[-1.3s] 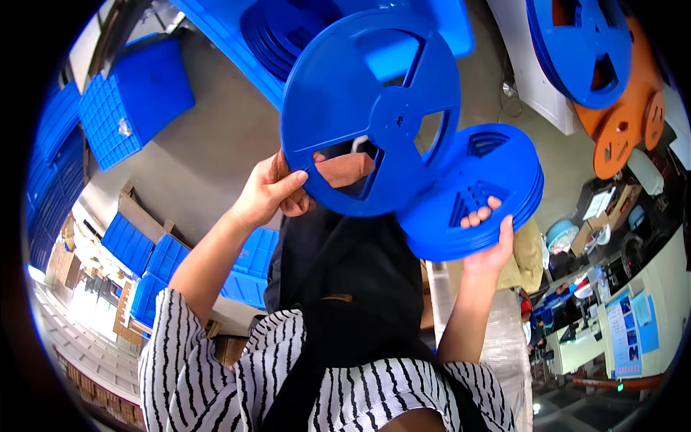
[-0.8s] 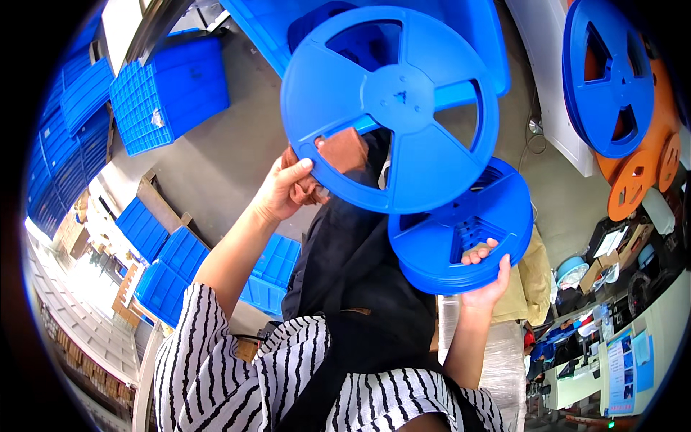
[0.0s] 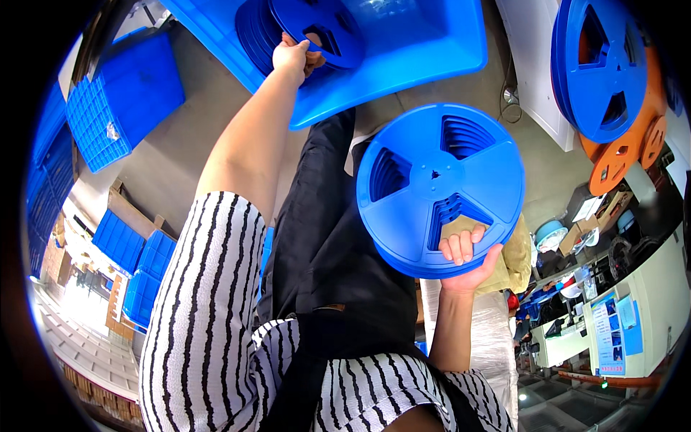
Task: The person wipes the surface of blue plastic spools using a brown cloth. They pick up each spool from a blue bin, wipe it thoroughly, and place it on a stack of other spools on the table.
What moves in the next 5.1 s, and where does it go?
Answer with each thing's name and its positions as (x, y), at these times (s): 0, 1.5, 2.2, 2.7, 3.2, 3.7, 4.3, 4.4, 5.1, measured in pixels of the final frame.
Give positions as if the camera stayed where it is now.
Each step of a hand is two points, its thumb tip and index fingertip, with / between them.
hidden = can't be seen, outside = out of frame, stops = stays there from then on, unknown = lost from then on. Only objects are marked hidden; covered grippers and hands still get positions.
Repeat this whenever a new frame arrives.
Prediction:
brown cloth: (312, 52) (383, 195) (304, 174) (302, 96) (280, 63) (466, 197) (443, 220) (408, 192) (398, 204)
stack of blue spools: (439, 186) (455, 199) (458, 205) (446, 191) (453, 188) (444, 205) (462, 215) (463, 217) (461, 192)
blue plastic spool: (317, 16) (316, 39) (316, 39) (316, 39) (316, 39) hidden hidden hidden hidden
blue plastic spool: (437, 179) (460, 195) (366, 95) (335, 28) (345, 33) stops
blue plastic spool: hidden hidden (454, 194) (441, 184) (454, 183) (444, 201) (460, 212) (462, 213) (469, 192)
left hand: (310, 41)/(306, 43) (362, 220)/(390, 200) (284, 175)/(292, 155) (291, 88)/(288, 76) (280, 58)/(274, 53) (451, 227)/(473, 201) (411, 237)/(437, 218) (386, 215)/(409, 194) (381, 232)/(401, 214)
right hand: (504, 244)/(479, 240) (540, 256)/(518, 255) (502, 234)/(483, 217) (484, 234)/(471, 220) (514, 261)/(499, 257) (521, 283)/(497, 282) (528, 293)/(507, 288) (528, 294)/(507, 289) (543, 246)/(528, 238)

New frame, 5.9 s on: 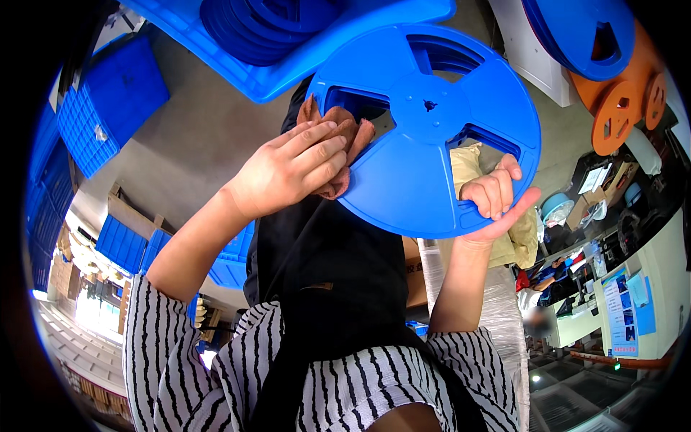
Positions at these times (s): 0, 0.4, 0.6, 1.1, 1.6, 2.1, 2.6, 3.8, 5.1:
brown cloth: (340, 140) (328, 132) (329, 131) (387, 86) (393, 84) (344, 156) (319, 162) (301, 14) (366, 68)
stack of blue spools: (428, 124) (428, 109) (432, 108) (442, 138) (448, 153) (447, 138) (442, 142) (428, 123) (398, 125)
blue plastic spool: (429, 117) (430, 102) (435, 102) (439, 141) (444, 153) (455, 137) (422, 131) outside outside
blue plastic spool: hidden hidden hidden hidden hidden hidden hidden (420, 113) (398, 119)
left hand: (329, 173)/(343, 154) (331, 177)/(336, 157) (325, 181)/(335, 158) (393, 142)/(423, 103) (382, 129)/(414, 91) (331, 210)/(351, 179) (308, 191)/(322, 174) outside (369, 118)/(395, 85)
right hand: (544, 191)/(520, 176) (548, 197)/(524, 191) (552, 202)/(527, 196) (553, 273)/(517, 275) (555, 274)/(518, 273) (553, 225)/(533, 220) (559, 177)/(508, 124) (493, 184)/(468, 155) (499, 186)/(474, 180)

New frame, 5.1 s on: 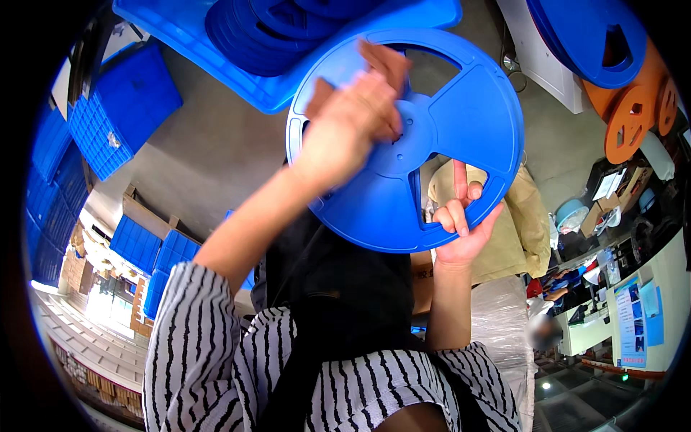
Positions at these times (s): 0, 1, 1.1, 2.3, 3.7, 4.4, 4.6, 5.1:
brown cloth: (369, 81) (365, 144) (365, 147) (248, 120) (420, 120) (361, 149) (353, 159) (330, 180)
stack of blue spools: (404, 138) (456, 143) (456, 144) hidden hidden hidden hidden hidden
blue plastic spool: (402, 135) (459, 144) (460, 146) (311, 16) outside stops
blue plastic spool: hidden hidden hidden (427, 124) (375, 106) (431, 148) (436, 149) (432, 138)
left hand: (373, 132)/(399, 99) (341, 181)/(375, 157) (341, 182)/(374, 160) (224, 107)/(240, 93) (417, 157)/(447, 123) (350, 195)/(377, 169) (340, 210)/(362, 190) (321, 184)/(334, 164)
right hand: (506, 202)/(480, 196) (538, 223)/(522, 209) (538, 224)/(522, 210) (518, 188)/(486, 162) (499, 194)/(469, 190) (525, 205)/(506, 204) (527, 204)/(508, 204) (549, 191)/(511, 148)

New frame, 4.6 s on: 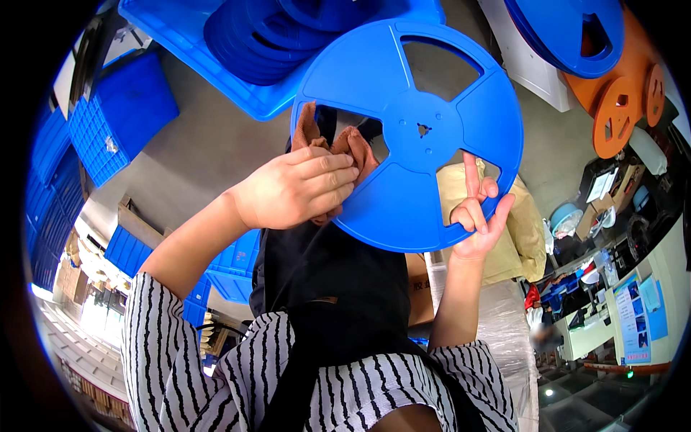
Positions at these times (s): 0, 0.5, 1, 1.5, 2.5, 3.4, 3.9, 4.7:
brown cloth: (340, 153) (319, 175) (265, 123) (256, 43) (290, 16) (269, 36) (252, 56) (235, 77)
blue plastic spool: (417, 132) (417, 130) (331, 56) outside outside (288, 2) outside outside
stack of blue spools: (567, 22) (567, 22) (567, 22) (567, 22) (567, 22) (567, 22) (567, 22) outside
left hand: (328, 204)/(350, 183) (310, 180)/(323, 159) (227, 132)/(238, 117) (234, 50)/(245, 42) (292, 26)/(288, 26) (261, 37)/(253, 24) (259, 69)/(253, 45) (260, 150)/(177, 70)
right hand: (516, 195)/(497, 195) (537, 179)/(496, 139) (479, 171)/(447, 150) (420, 46)/(402, 42) (310, 2)/outside (292, 4)/outside outside outside

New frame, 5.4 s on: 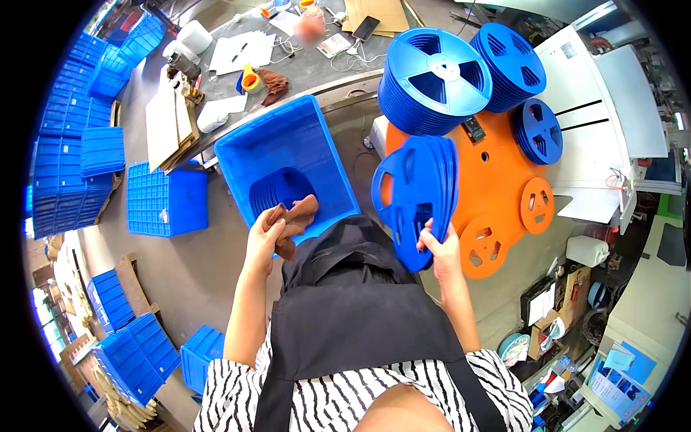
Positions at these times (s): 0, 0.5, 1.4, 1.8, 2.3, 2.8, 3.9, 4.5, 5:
brown cloth: (294, 221) (252, 249) (254, 211) (269, 177) (336, 168) (302, 181) hidden (361, 378) (435, 422)
stack of blue spools: (416, 202) (419, 196) (415, 215) (364, 198) (350, 195) (361, 210) (354, 227) (361, 221) (369, 211)
blue plastic spool: hidden hidden hidden (344, 200) (338, 195) (353, 205) (354, 220) (361, 213) (369, 204)
left hand: (280, 221)/(281, 208) (243, 248)/(243, 241) (248, 201)/(252, 194) (263, 174)/(270, 164) (353, 193)/(356, 160) (301, 198)/(314, 177) unknown
right hand: (424, 231)/(430, 222) (368, 197)/(391, 187) (424, 217)/(426, 211) (406, 235)/(393, 220) (440, 219)/(405, 207) (456, 214)/(422, 206) (425, 236)/(404, 234) (418, 226)/(401, 226) (400, 209)/(384, 214)

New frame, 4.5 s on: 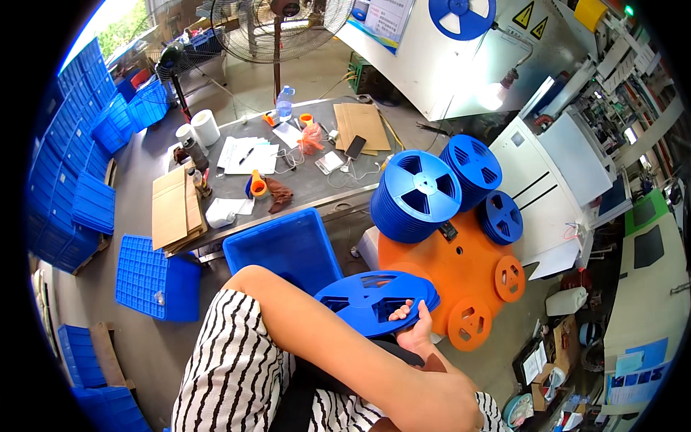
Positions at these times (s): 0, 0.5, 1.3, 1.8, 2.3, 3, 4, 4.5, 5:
brown cloth: (434, 367) (489, 383) (272, 296) (285, 304) (280, 316) (270, 344) (296, 332) (283, 267) (330, 277)
stack of blue spools: (378, 302) (385, 293) (378, 302) (378, 286) (368, 291) (388, 314) (387, 300) (365, 290) (351, 302)
blue plastic spool: (376, 297) (382, 290) (377, 299) (375, 282) (364, 286) (294, 272) (286, 294) stops
left hand: outside outside (270, 263)/(281, 256) (318, 321)/(337, 306) (308, 326)/(325, 311) (266, 316)/(273, 311) (290, 314)/(285, 312) (273, 265)/(278, 252) (352, 293)/(353, 274)
right hand: (421, 300)/(409, 302) (406, 290)/(395, 294) (437, 296)/(419, 298) (455, 288)/(431, 286) (448, 288)/(420, 284) (428, 303)/(408, 304) (434, 311)/(413, 308) (438, 300)/(418, 299) (423, 303)/(397, 305)

